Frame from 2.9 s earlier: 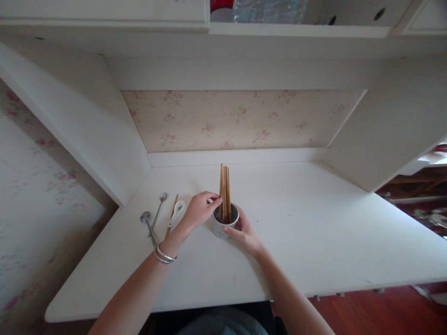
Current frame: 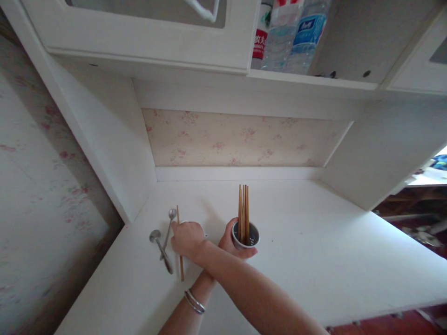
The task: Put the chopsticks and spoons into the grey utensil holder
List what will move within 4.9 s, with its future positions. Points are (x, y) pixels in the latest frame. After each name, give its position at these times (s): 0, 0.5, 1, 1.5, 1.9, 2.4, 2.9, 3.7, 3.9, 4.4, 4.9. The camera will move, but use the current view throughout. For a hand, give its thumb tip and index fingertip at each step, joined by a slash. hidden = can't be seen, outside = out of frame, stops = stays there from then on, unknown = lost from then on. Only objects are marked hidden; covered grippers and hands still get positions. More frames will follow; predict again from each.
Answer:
single wooden chopstick: (180, 243) (191, 215) (265, 193) (250, 212) (249, 213) (255, 204) (248, 212) hidden hidden hidden hidden
large metal spoon: (161, 250) (161, 250) (161, 250) (161, 250) (161, 250) (161, 250) (161, 250) (161, 250) (166, 257) (157, 246) (235, 209)
right hand: (176, 238)/(175, 230) (194, 216)/(199, 198) (267, 189)/(264, 189) (252, 210)/(248, 212) (252, 213)/(246, 214) (257, 202)/(250, 201) (252, 221)/(245, 211) (249, 252)/(249, 224) stops

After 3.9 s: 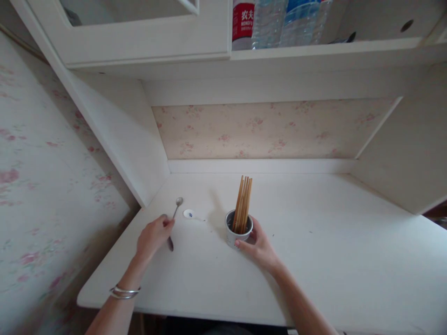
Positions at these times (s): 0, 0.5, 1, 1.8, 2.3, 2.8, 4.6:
large metal spoon: (169, 237) (163, 227) (225, 198) (232, 213) stops
long thin metal spoon: (175, 212) (175, 212) (175, 212) (175, 212) (175, 212) (172, 215) (255, 210)
left hand: (175, 220)/(171, 227) (166, 219)/(163, 227) (225, 193)/(224, 200) (242, 242)/(241, 215) unknown
right hand: (237, 241)/(242, 215) (238, 242)/(243, 215) (238, 242)/(243, 215) (238, 242)/(241, 215) (206, 221)/(202, 217) (168, 220)/(170, 213) (258, 207)/(255, 211)

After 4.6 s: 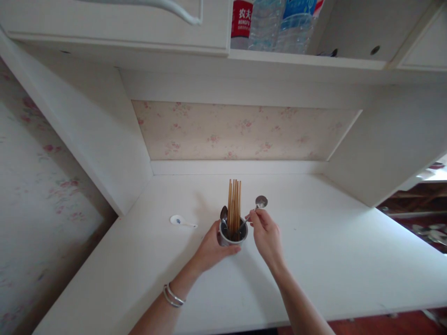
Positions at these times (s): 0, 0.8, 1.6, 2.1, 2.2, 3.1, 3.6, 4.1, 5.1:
grey perforated utensil holder: (233, 234) (231, 235) (237, 237) (238, 238) (238, 239) (242, 239) (239, 237) hidden (296, 204)
bunch of wooden chopsticks: (234, 207) (234, 207) (234, 207) (234, 207) (234, 207) (234, 207) (234, 207) hidden (319, 182)
large metal spoon: (224, 219) (224, 219) (224, 219) (224, 219) (224, 219) (224, 219) (224, 219) hidden (303, 187)
long thin metal spoon: (251, 215) (244, 215) (251, 216) (251, 216) (251, 216) (251, 216) (251, 216) hidden (320, 193)
white ceramic soup spoon: (181, 221) (181, 221) (181, 222) (185, 219) (188, 211) (237, 227) (239, 228) hidden (304, 197)
left hand: (240, 249)/(232, 223) (240, 249)/(233, 222) (176, 222)/(173, 230) (175, 213)/(174, 219) (177, 206)/(176, 211) (231, 220)/(228, 225) (219, 216)/(215, 226) (219, 229)/(211, 239) (219, 231)/(211, 241)
right hand: (252, 211)/(249, 215) (240, 229)/(242, 214) (232, 245)/(236, 219) (232, 245)/(236, 219) (232, 245)/(236, 219) (233, 245)/(236, 219) (233, 244)/(240, 218) unknown

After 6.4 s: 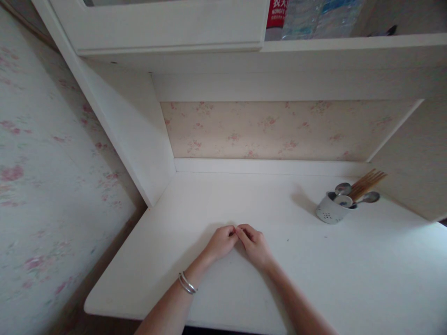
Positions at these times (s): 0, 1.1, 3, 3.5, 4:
grey perforated utensil holder: (333, 208) (333, 208) hidden (278, 221) (233, 244)
bunch of wooden chopsticks: (365, 185) (365, 185) hidden (277, 185) (207, 208)
large metal spoon: (342, 190) (342, 190) hidden (269, 197) (214, 217)
long thin metal spoon: (367, 198) (367, 198) hidden (286, 193) hidden
white ceramic soup spoon: (343, 201) (343, 201) hidden (280, 203) hidden
left hand: (240, 231)/(241, 240) (240, 231)/(241, 240) (241, 230)/(235, 238) (232, 215)/(232, 208) (212, 205)/(218, 209)

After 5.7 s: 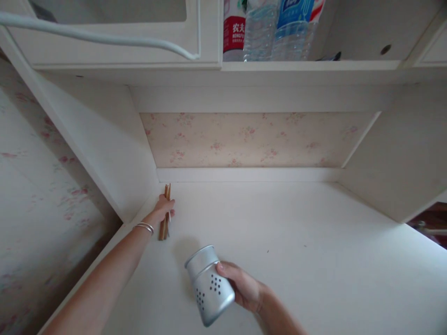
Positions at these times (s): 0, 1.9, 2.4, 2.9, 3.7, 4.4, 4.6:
grey perforated utensil holder: (210, 285) (224, 217) (202, 193) (195, 192) stops
left hand: (177, 200)/(170, 197) (157, 204)/(156, 203) (158, 218)/(155, 215) (156, 219)/(157, 216) (228, 238)/(225, 251) (226, 243)/(223, 255) (226, 243)/(222, 255)
right hand: (217, 266)/(203, 274) (224, 219)/(229, 212) (196, 197)/(205, 188) (192, 205)/(206, 188) (224, 253)/(223, 266) (221, 255)/(222, 268) (222, 255)/(223, 269)

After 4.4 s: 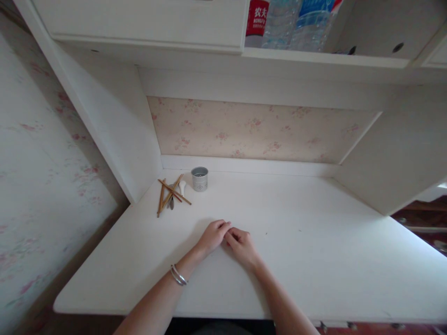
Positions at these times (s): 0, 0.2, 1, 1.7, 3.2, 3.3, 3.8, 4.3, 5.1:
grey perforated utensil holder: (200, 179) (200, 179) (200, 179) (200, 179) (200, 179) (200, 179) (200, 179) (200, 179) (239, 217)
bunch of wooden chopsticks: (170, 194) (170, 194) (170, 194) (170, 194) (173, 218) (173, 221) (162, 228) stops
white ceramic soup spoon: (182, 187) (182, 187) (182, 187) (182, 187) (186, 208) (187, 211) (189, 210) (185, 214) (185, 214)
left hand: (231, 223)/(227, 233) (231, 223)/(226, 233) (231, 223)/(227, 233) (231, 223)/(226, 233) (188, 210)/(189, 203) (189, 214)/(190, 206) (194, 214)/(198, 214) (210, 233)/(215, 235) (206, 224)/(209, 226)
right hand: (226, 233)/(227, 244) (226, 233)/(227, 244) (226, 234)/(228, 244) (226, 233)/(227, 244) (223, 234)/(224, 244) (222, 232)/(223, 242) (198, 192)/(213, 179) (194, 182)/(204, 173) (235, 223)/(245, 208)

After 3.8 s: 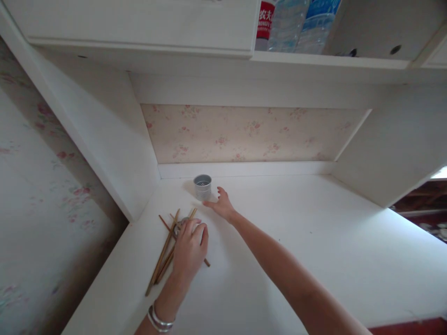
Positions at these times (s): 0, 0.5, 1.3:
grey perforated utensil holder: (203, 187) (203, 188) (252, 226)
left hand: (205, 230)/(208, 228) (224, 248)/(229, 250) (218, 239)/(221, 241)
right hand: (204, 203)/(217, 187) (198, 193)/(207, 181) (250, 235)/(257, 217)

